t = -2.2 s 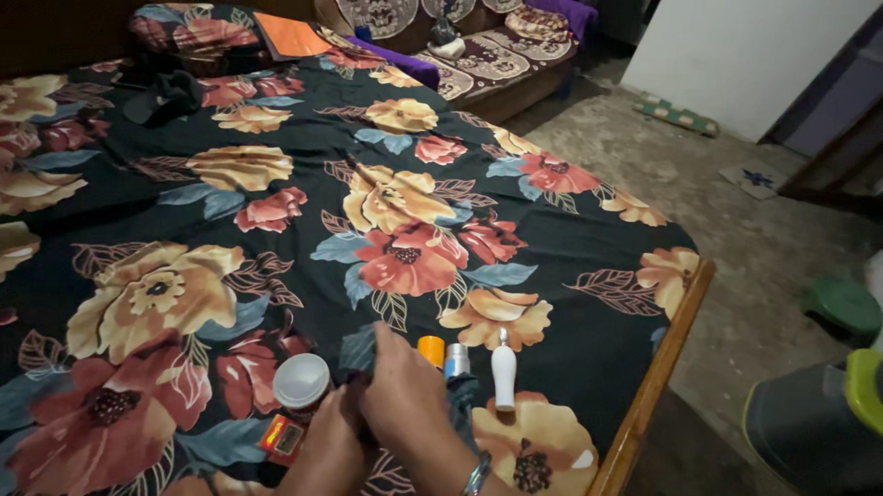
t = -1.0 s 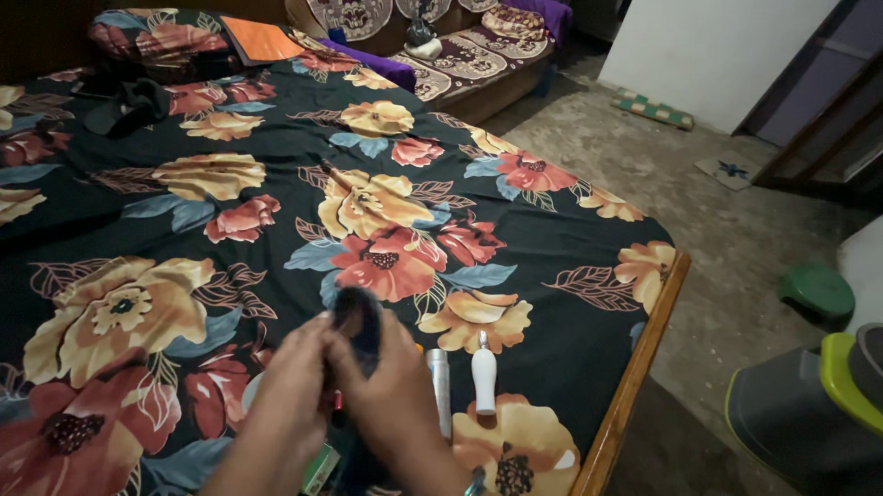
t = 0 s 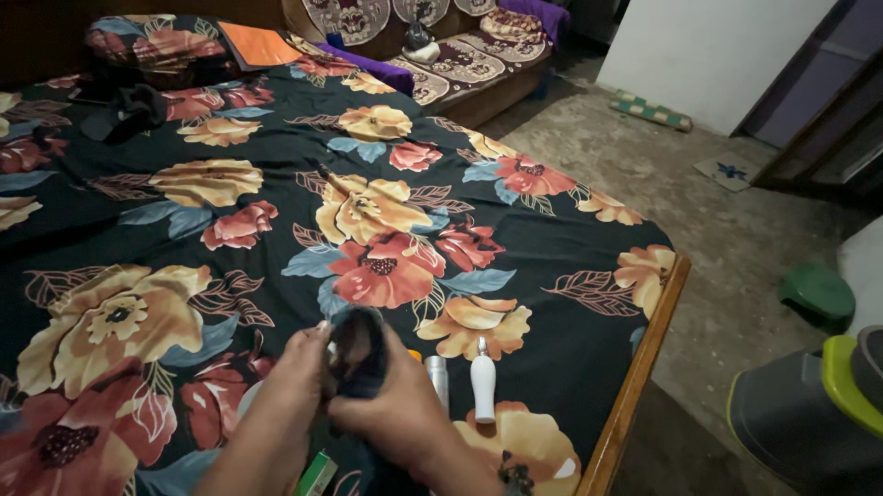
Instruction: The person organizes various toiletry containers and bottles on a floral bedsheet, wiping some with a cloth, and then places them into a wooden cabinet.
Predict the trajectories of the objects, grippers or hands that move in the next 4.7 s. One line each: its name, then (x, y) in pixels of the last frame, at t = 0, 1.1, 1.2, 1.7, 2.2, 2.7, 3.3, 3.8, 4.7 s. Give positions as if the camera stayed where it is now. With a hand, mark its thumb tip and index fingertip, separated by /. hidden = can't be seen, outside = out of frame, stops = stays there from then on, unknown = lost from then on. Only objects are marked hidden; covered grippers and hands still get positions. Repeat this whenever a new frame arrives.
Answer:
dark blue checked cloth: (359, 365) (431, 379) (445, 395) (452, 421) (421, 390) (294, 388) (238, 418) (266, 365) (326, 373)
white bottle with green cap: (331, 353) (380, 408) (397, 415) (422, 395) (461, 384) stops
dark jar with white lid: (251, 402) (251, 402) (251, 402) (251, 402) (251, 402) (264, 413) (236, 439) (254, 389) (305, 399)
left hand: (324, 325)/(342, 336) (346, 342)/(350, 346) (368, 343)/(370, 346) (429, 392)/(419, 370) (398, 390)/(399, 364) (294, 442)/(245, 386) (281, 461)/(261, 434) (270, 391)/(285, 374) (347, 416)/(346, 360)
right hand: (332, 405)/(343, 347) (441, 345)/(438, 341) (458, 347)/(453, 353) (471, 382)/(476, 398) (431, 362)/(430, 370) (303, 383)/(313, 347) (242, 456)/(235, 393) (253, 392)/(276, 342) (311, 407)/(321, 330)

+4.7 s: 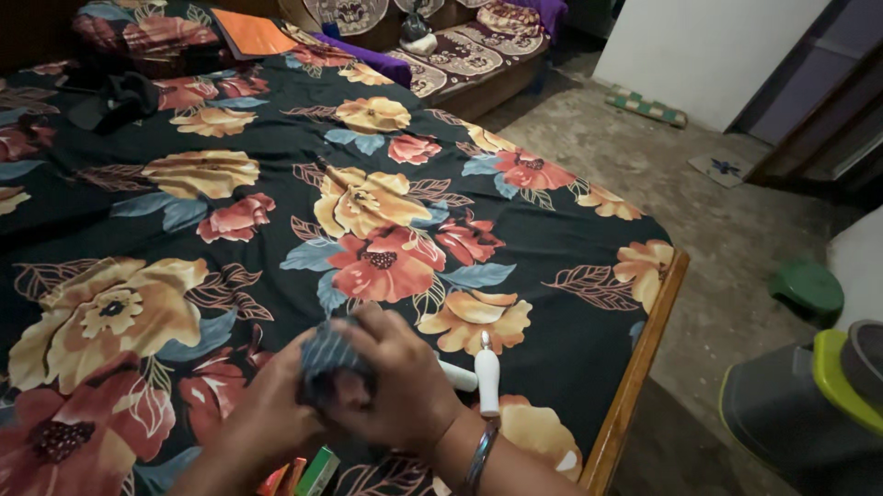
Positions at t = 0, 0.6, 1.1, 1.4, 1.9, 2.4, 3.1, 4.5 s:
dark blue checked cloth: (335, 361) (353, 342) (389, 327) (416, 367) (408, 368) (429, 360) (473, 365) (488, 306)
dark jar with white lid: (317, 386) (339, 369) (359, 353) (372, 343) (373, 319) (385, 331) (436, 342) (452, 323)
left hand: (353, 405)/(352, 349) (370, 392)/(364, 341) (385, 347)/(387, 304) (386, 350)/(397, 301) (381, 306)/(327, 287) (363, 273)/(338, 269) (397, 274)/(405, 267) (370, 256)/(381, 255)
right hand: (320, 395)/(329, 319) (351, 381)/(364, 301) (366, 325)/(395, 283) (421, 269)/(426, 289) (418, 265)/(420, 253) (370, 363)/(363, 307) (418, 364)/(399, 292) (509, 297)/(493, 292)

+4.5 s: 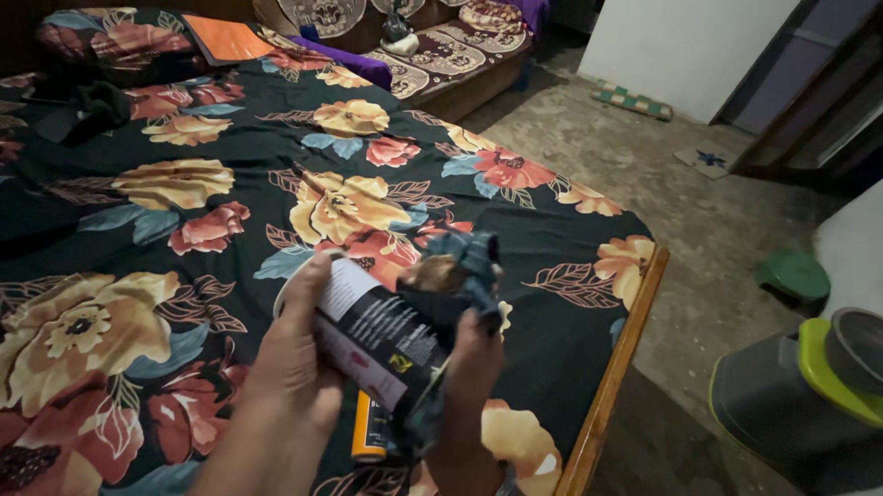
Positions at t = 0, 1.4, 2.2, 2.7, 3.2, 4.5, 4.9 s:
dark blue checked cloth: (453, 310) (367, 424) (354, 436) (358, 451) (303, 421) (316, 373) (321, 362)
dark jar with white lid: (366, 335) (314, 377) (304, 406) (300, 427) stops
small green box: hidden hidden hidden hidden (273, 471) hidden (304, 380)
left hand: (316, 263)/(333, 261) (342, 395)/(298, 341) (335, 425)/(295, 370) (300, 473)/(275, 413) (275, 493)/(263, 443) (287, 333)/(272, 348) (274, 331)/(280, 344)
right hand: (473, 300)/(459, 296) (385, 391)/(370, 390) (374, 408)/(362, 407) (383, 408)/(376, 406) (307, 423)/(339, 379) (334, 347)/(319, 343) (328, 369)/(328, 330)

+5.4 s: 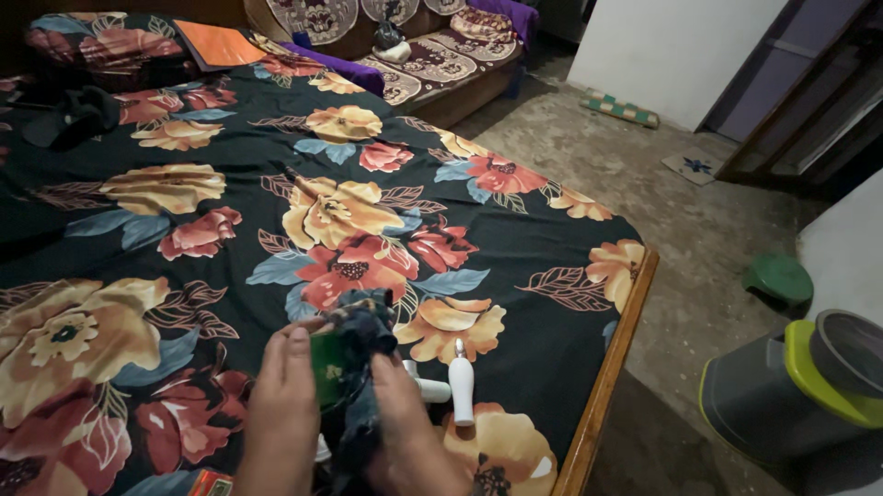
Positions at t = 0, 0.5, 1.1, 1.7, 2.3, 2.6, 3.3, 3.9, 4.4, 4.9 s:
dark blue checked cloth: (362, 372) (334, 350) (388, 374) (427, 370) (335, 400) (265, 424) outside (163, 486) (111, 435) (98, 441)
small green box: (328, 366) (295, 323) (357, 361) (404, 411) (448, 457) stops
left hand: (294, 335)/(320, 329) (269, 322)/(269, 347) (329, 344)/(331, 356) (398, 371)/(385, 356) (305, 405)/(314, 392) (237, 438)/(246, 426) outside (148, 457)/(170, 470) (85, 424)/(155, 417) (46, 437)/(126, 416)
right hand: (369, 340)/(351, 328) (337, 361)/(358, 326) (418, 333)/(414, 354) (460, 348)/(458, 346) (347, 381)/(357, 367) (282, 410)/(292, 396) outside/(162, 478) (130, 472)/(146, 441) (100, 410)/(104, 374) (95, 413)/(93, 369)

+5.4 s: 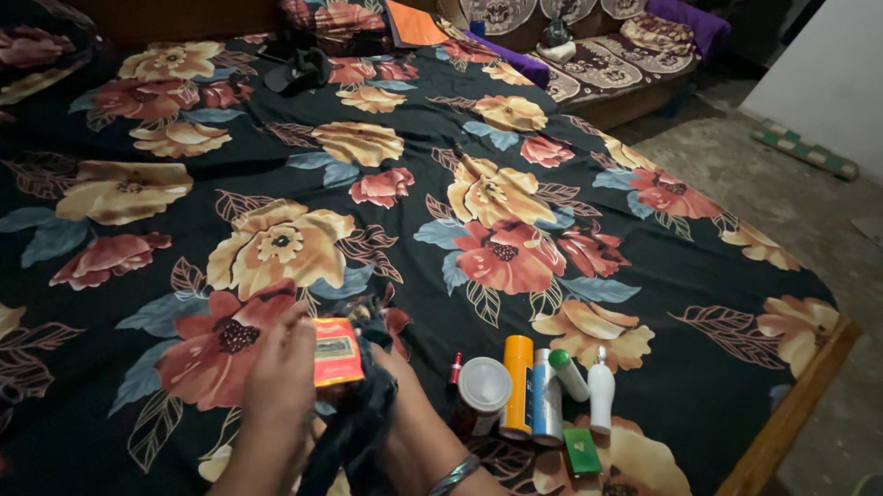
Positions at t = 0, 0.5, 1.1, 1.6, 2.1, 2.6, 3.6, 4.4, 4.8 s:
dark blue checked cloth: (362, 400) (311, 355) (322, 349) (343, 318) (330, 397) (382, 367) (377, 335) (357, 395) (365, 407)
small red-orange box: (335, 351) hidden hidden hidden hidden (354, 361) hidden hidden hidden
left hand: (303, 326)/(311, 312) (258, 301)/(289, 311) (295, 309)/(294, 308) (333, 307)/(337, 308) (303, 289)/(301, 286) (337, 311)/(328, 319) (371, 354)/(406, 368) (326, 402)/(345, 406) (327, 408)/(344, 412)
right hand: (354, 333)/(335, 329) (312, 357)/(312, 315) (336, 332)/(317, 284) (369, 321)/(356, 273) (314, 333)/(290, 347) (384, 354)/(399, 334) (385, 354)/(392, 309) (383, 407)/(374, 375) (382, 424)/(382, 393)

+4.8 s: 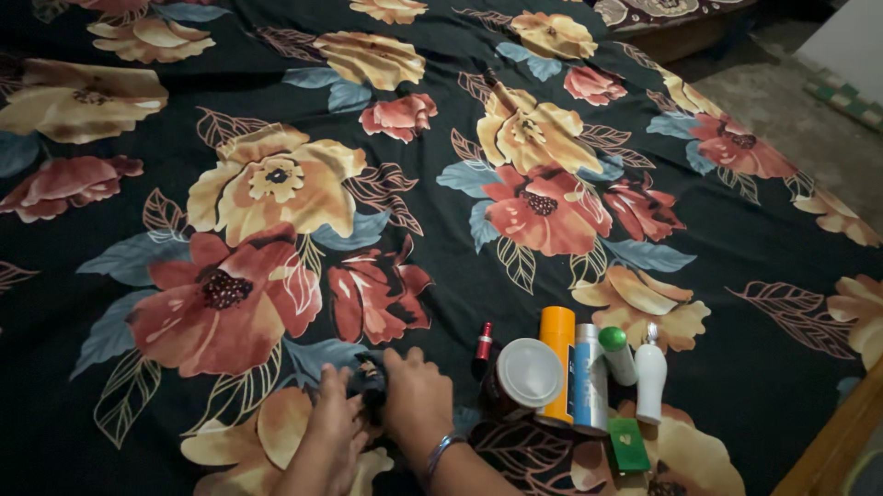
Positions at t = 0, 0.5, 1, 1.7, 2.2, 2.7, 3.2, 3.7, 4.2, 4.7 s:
dark blue checked cloth: (370, 378) (388, 309) (377, 307) (356, 333) (390, 339) (352, 320) (276, 324) (369, 328) (451, 308) (455, 319)
small red-orange box: hidden (361, 361) hidden hidden (343, 320) (326, 325) (320, 335) (316, 342) (428, 343) (431, 347)
left hand: (327, 373)/(346, 375) (381, 373)/(372, 335) (365, 338)/(364, 316) (330, 291)/(351, 284) (327, 291)/(345, 278) (323, 283)/(339, 269) (223, 267)/(281, 275) (285, 311)/(308, 317) (355, 349)/(359, 349) (381, 334)/(395, 333)
right hand: (388, 398)/(390, 364) (368, 331)/(395, 295) (391, 303)/(394, 285) (352, 334)/(367, 289) (403, 282)/(393, 271) (370, 291)/(346, 295) (264, 337)/(281, 290) (358, 352)/(360, 299) (438, 330)/(468, 305) (441, 338)/(467, 323)

